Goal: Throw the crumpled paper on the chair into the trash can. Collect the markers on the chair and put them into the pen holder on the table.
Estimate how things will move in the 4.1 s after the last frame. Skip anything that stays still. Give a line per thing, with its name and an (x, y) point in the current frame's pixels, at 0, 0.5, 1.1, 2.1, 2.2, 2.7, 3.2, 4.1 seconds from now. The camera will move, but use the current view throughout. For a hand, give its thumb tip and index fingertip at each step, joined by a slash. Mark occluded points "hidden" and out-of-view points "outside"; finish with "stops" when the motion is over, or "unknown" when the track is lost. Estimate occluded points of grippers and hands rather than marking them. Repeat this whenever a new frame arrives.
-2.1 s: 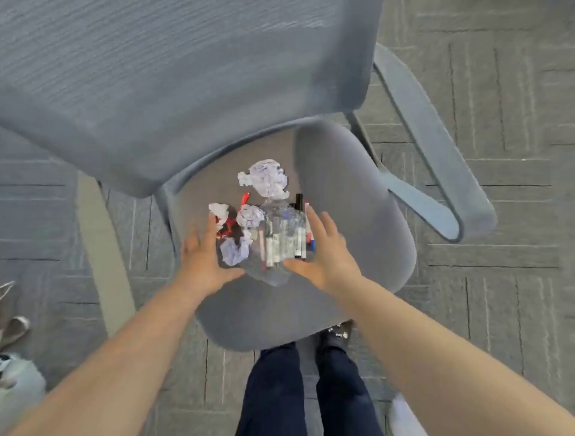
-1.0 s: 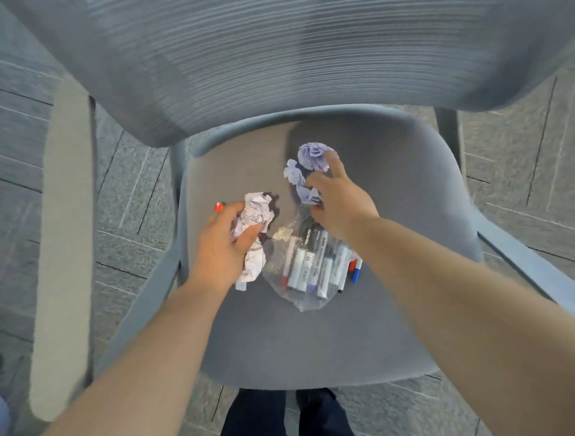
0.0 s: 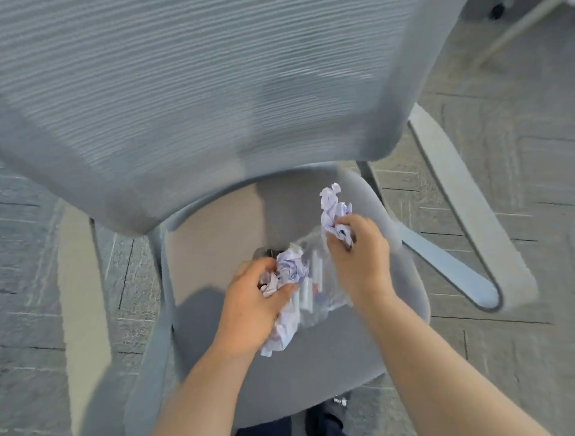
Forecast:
bunch of crumpled paper with red wrapper: (284, 292) (441, 401) outside outside outside outside hidden hidden
crumpled white paper: (335, 214) outside outside hidden hidden hidden hidden hidden
clear plastic wrapper: (319, 274) outside outside outside outside hidden hidden hidden
bunch of black and blue markers: (305, 289) (305, 289) (305, 289) (305, 289) (305, 289) (305, 289) (305, 289) (272, 270)
left hand: (294, 283)/(289, 276) (501, 431)/(518, 427) outside outside outside (404, 361)/(406, 358) (283, 289)/(254, 273) (273, 292)/(260, 274)
right hand: (330, 236)/(330, 229) outside outside outside outside (437, 386)/(437, 383) (306, 289)/(331, 270) (319, 284)/(326, 279)

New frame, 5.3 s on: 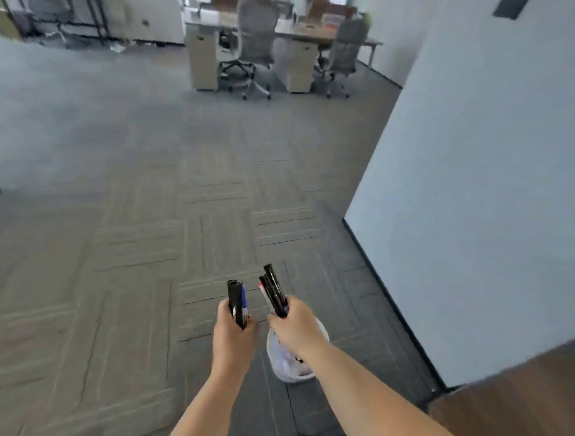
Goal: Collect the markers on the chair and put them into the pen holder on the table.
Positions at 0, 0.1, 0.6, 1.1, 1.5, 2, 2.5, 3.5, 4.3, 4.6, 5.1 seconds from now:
bunch of black and blue markers: (237, 307) (275, 299) (522, 366) outside outside outside outside outside stops
bunch of black, red and blue markers: (276, 295) (316, 293) outside outside outside outside stops
left hand: (251, 321)/(248, 311) (283, 314)/(284, 310) (507, 372)/(511, 374) outside outside outside outside outside outside outside outside
right hand: (272, 316)/(275, 317) (310, 316)/(313, 316) outside outside outside outside outside outside outside outside outside

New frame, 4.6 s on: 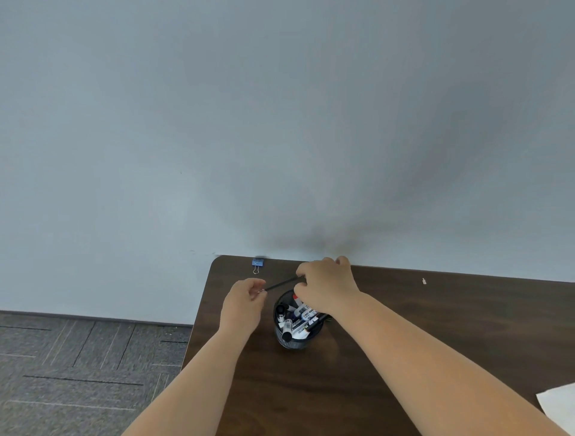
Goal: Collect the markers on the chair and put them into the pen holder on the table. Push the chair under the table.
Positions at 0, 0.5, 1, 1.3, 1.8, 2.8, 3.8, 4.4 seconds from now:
thin dark pen: (281, 284) (281, 277) (241, 272) (274, 307) hidden hidden hidden hidden
left hand: (263, 291)/(266, 281) (264, 288)/(260, 284) (219, 267)/(222, 271) (258, 291)/(259, 298) (221, 363)/(228, 357) unknown
right hand: (303, 277)/(301, 276) (303, 278)/(300, 276) (306, 273)/(299, 274) (310, 275)/(302, 275) (274, 326)/(274, 340) unknown

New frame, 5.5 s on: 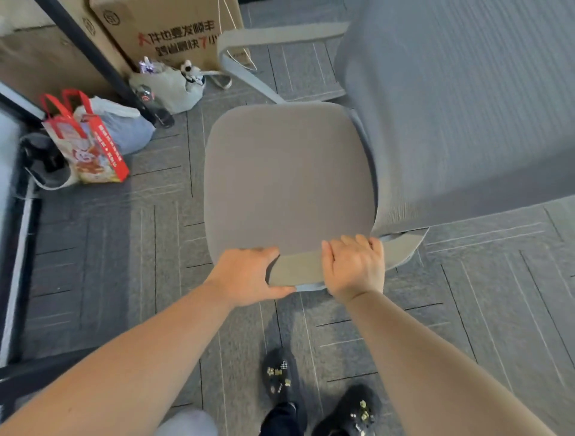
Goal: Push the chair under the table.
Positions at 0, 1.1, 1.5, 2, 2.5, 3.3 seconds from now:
gray mesh-back office chair: (319, 175) (219, 125) (219, 125) (269, 76) (145, 125) outside
left hand: (293, 289)/(271, 266) (212, 208)/(193, 166) outside outside outside outside
right hand: (329, 242)/(337, 263) (266, 95)/(287, 70) outside outside outside outside

